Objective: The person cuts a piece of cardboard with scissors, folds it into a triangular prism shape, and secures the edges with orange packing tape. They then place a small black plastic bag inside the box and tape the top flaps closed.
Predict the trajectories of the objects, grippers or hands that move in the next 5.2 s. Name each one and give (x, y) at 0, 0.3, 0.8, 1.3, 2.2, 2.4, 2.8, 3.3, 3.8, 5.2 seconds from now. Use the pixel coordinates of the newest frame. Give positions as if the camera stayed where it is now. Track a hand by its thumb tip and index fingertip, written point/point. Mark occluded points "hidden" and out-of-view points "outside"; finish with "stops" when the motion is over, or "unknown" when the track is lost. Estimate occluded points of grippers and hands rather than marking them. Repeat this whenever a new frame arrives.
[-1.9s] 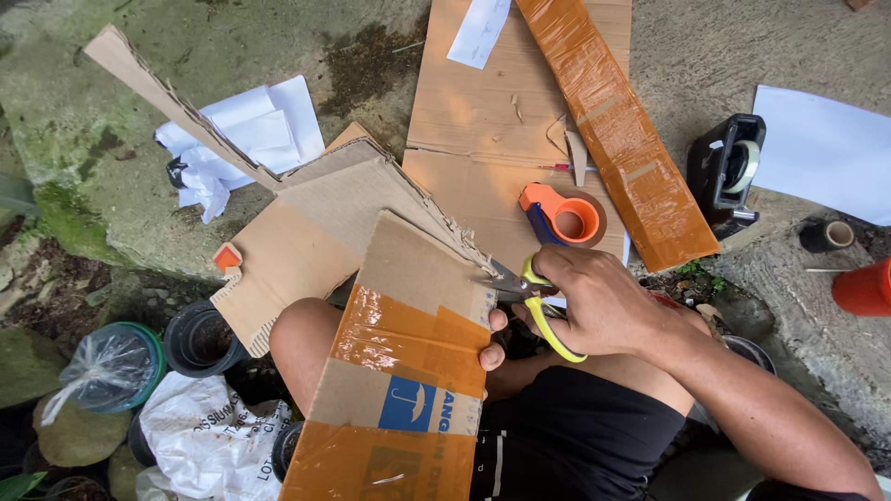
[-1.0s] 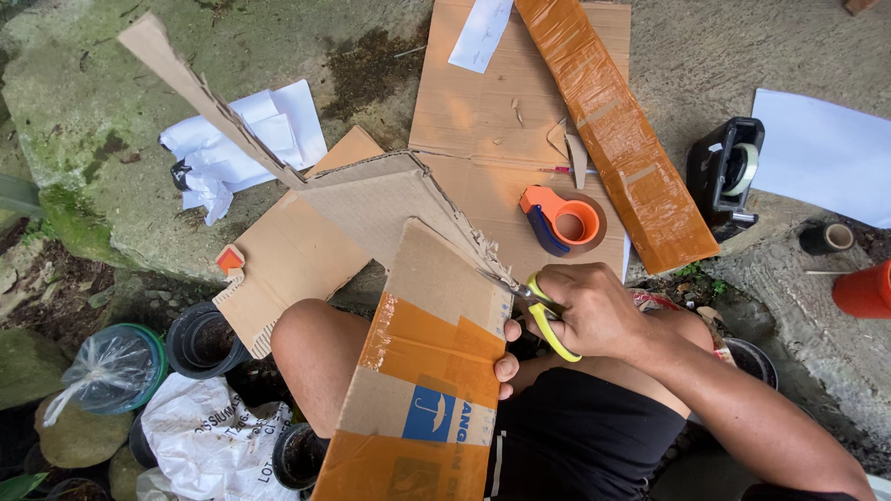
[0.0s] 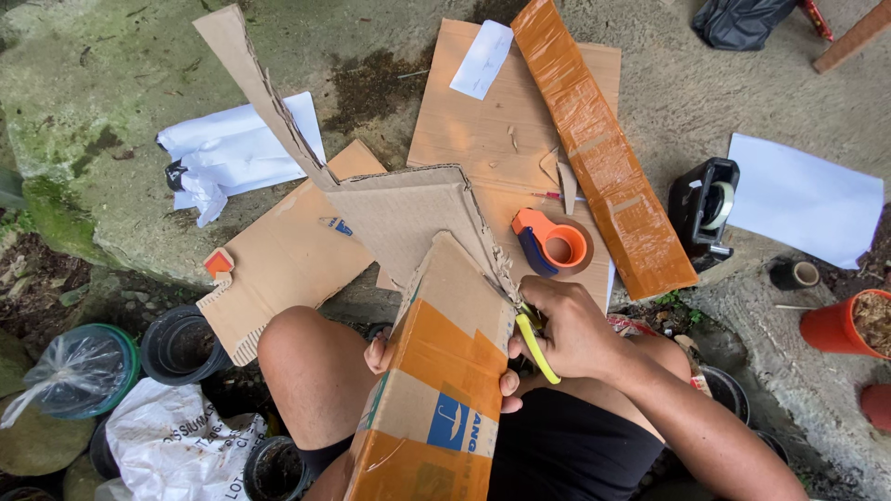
folded cardboard box with orange tape: (439, 365) (440, 365) (447, 370) (444, 365) (426, 367) (438, 366) (422, 363) (420, 362) (425, 350) (442, 319)
yellow-handled scissors: (522, 320) (525, 317) (529, 324) (548, 342) (536, 260) (530, 269) (577, 296) (549, 342) (528, 313) (507, 260)
left hand: (377, 348)/(499, 326) (377, 339)/(498, 325) (392, 345)/(515, 331) (376, 349)/(502, 326) (360, 343)/(487, 315) (366, 343)/(494, 316) (355, 346)/(482, 317) (357, 357)/(481, 312) (369, 315)/(475, 281) (383, 300)/(486, 276)
right hand: (519, 329)/(535, 314) (524, 322)/(543, 316) (517, 336)/(519, 325) (551, 383)/(558, 356) (502, 280)/(512, 263) (515, 256)/(520, 255) (533, 329)/(555, 289) (530, 362)/(546, 349) (517, 337)/(522, 327) (492, 287)/(517, 283)

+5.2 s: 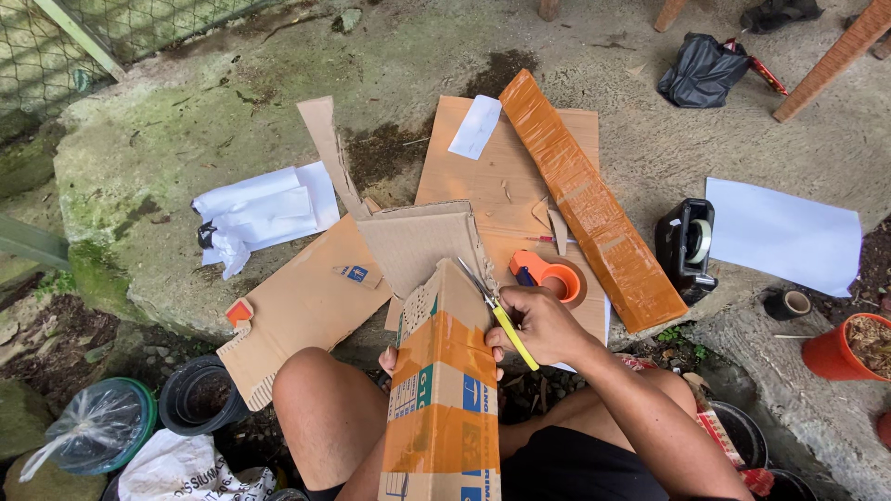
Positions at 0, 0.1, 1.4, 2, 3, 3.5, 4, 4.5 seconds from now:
folded cardboard box with orange tape: (441, 369) (442, 369) (439, 375) (441, 378) (417, 360) (424, 357) (405, 384) (380, 383)
yellow-handled scissors: (498, 312) (498, 312) (497, 315) (496, 317) (597, 315) (597, 305) (600, 324) (713, 401)
left hand: (387, 352)/(480, 327) (386, 352)/(481, 327) (384, 356)/(481, 336) (383, 358)/(477, 336) (356, 320)/(420, 292) (384, 284)/(429, 299) (365, 311)/(411, 321) (393, 308)/(408, 268)
right hand: (487, 338)/(509, 332) (487, 338)/(510, 333) (482, 339)/(511, 330) (482, 344)/(510, 327) (576, 336)/(588, 318) (578, 334)/(604, 301) (582, 361)/(604, 322) (724, 451)/(735, 419)

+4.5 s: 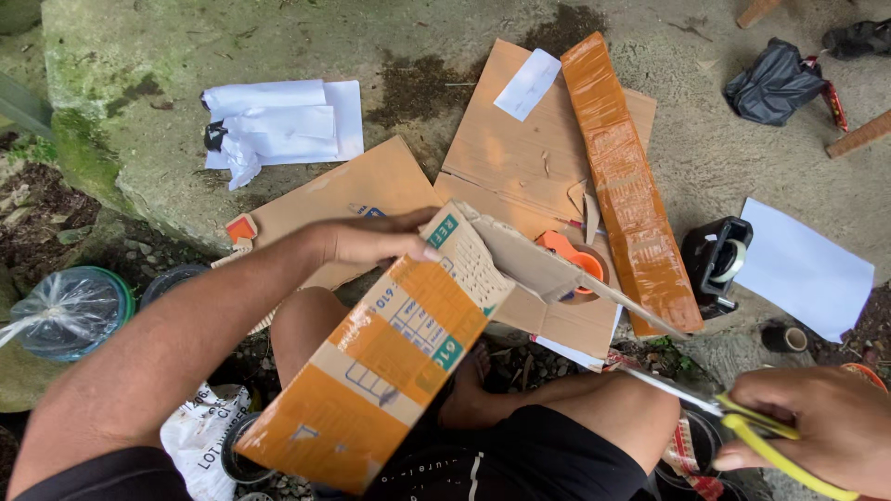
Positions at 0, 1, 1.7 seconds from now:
folded cardboard box with orange tape: (397, 327) (439, 348) (449, 353)
yellow-handled scissors: (731, 417) (663, 277) (641, 295)
left hand: (432, 254)/(445, 212) (399, 272)/(460, 267) (406, 282)/(462, 292)
right hand: (732, 467)/(747, 439) (646, 330)/(672, 271) (617, 336)/(650, 290)

